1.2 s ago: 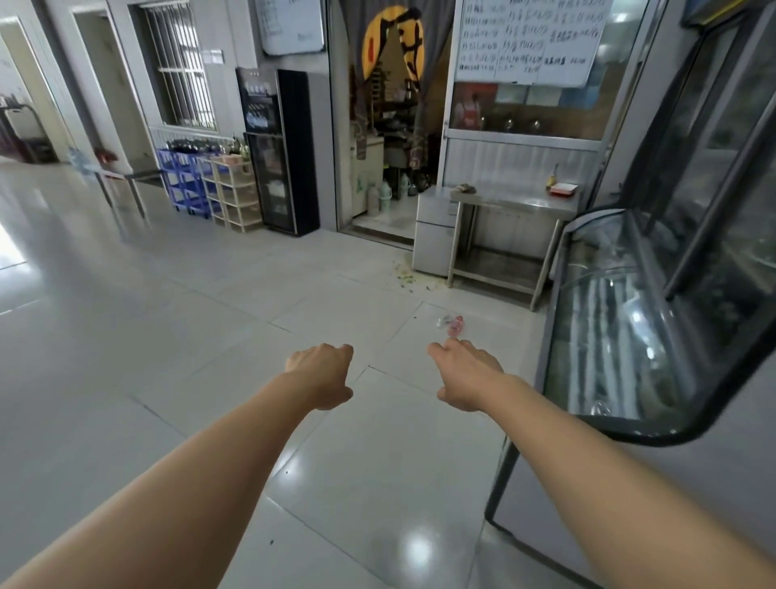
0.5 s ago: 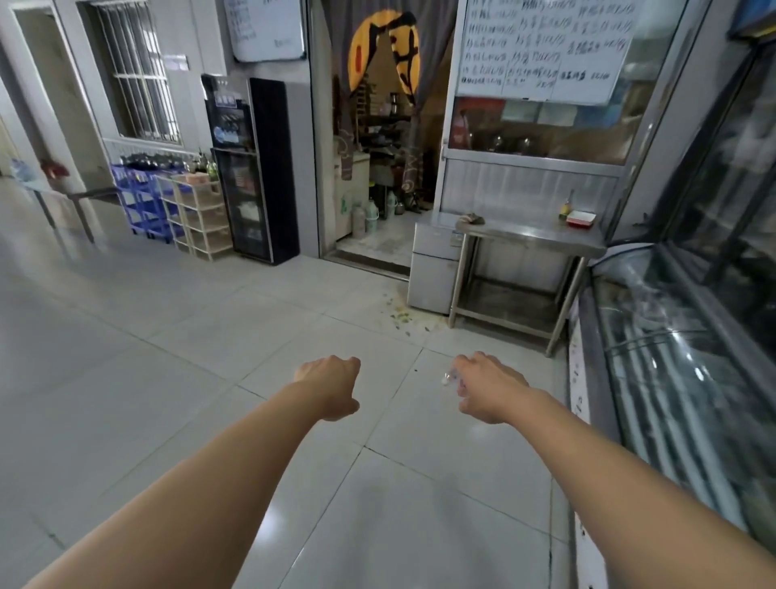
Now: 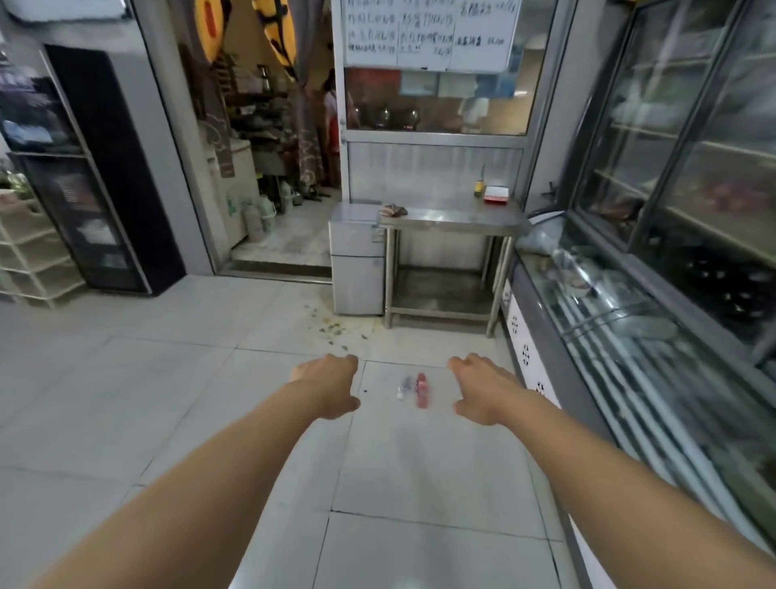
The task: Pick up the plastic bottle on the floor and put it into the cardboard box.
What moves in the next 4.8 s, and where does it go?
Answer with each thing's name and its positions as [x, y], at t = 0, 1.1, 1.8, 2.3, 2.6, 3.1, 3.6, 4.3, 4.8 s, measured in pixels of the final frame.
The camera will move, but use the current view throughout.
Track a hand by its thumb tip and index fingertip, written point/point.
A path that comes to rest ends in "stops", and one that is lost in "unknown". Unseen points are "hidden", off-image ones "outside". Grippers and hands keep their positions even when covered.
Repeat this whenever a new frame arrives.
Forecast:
clear plastic bottle with blue label: [405, 387] [405, 387] [405, 387] [405, 387] [405, 387] [405, 387] [415, 350] [441, 273] [476, 275]
pink-label plastic bottle with red cap: [422, 390] [422, 390] [422, 390] [422, 390] [422, 390] [420, 386] [431, 358] [455, 282] [494, 287]
left hand: [359, 393]/[350, 364] [377, 258]/[379, 253] [403, 304]/[404, 301] [404, 358]/[403, 354] [405, 381]/[401, 375] [411, 388]/[403, 381] [414, 353]/[410, 345] [436, 277]/[437, 267] [463, 279]/[471, 268]
right hand: [452, 394]/[451, 365] [411, 266]/[416, 256] [435, 318]/[438, 316] [421, 371]/[428, 366] [419, 387]/[429, 380] [414, 392]/[429, 387] [425, 361]/[440, 358] [448, 286]/[468, 280] [480, 292]/[505, 290]

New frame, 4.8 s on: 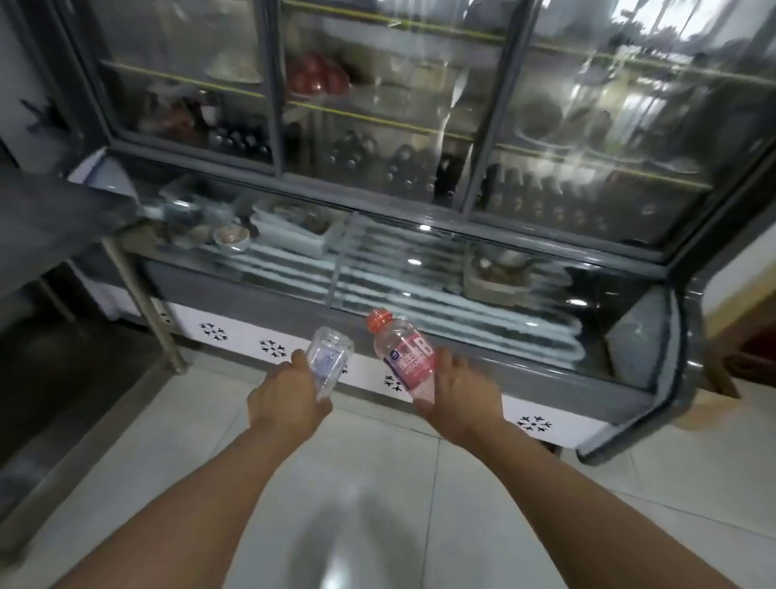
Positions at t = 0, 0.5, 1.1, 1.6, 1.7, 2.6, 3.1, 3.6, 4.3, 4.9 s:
clear plastic bottle with blue label: [325, 363] [690, 459] outside outside outside outside outside outside outside [753, 328]
pink-label plastic bottle with red cap: [409, 356] outside outside outside outside outside outside outside outside [741, 306]
left hand: [325, 394]/[300, 363] [698, 512]/[663, 446] outside outside outside outside outside outside outside [771, 326]/[759, 328]
right hand: [415, 386]/[438, 347] outside outside outside outside outside outside outside outside [759, 308]/[737, 300]

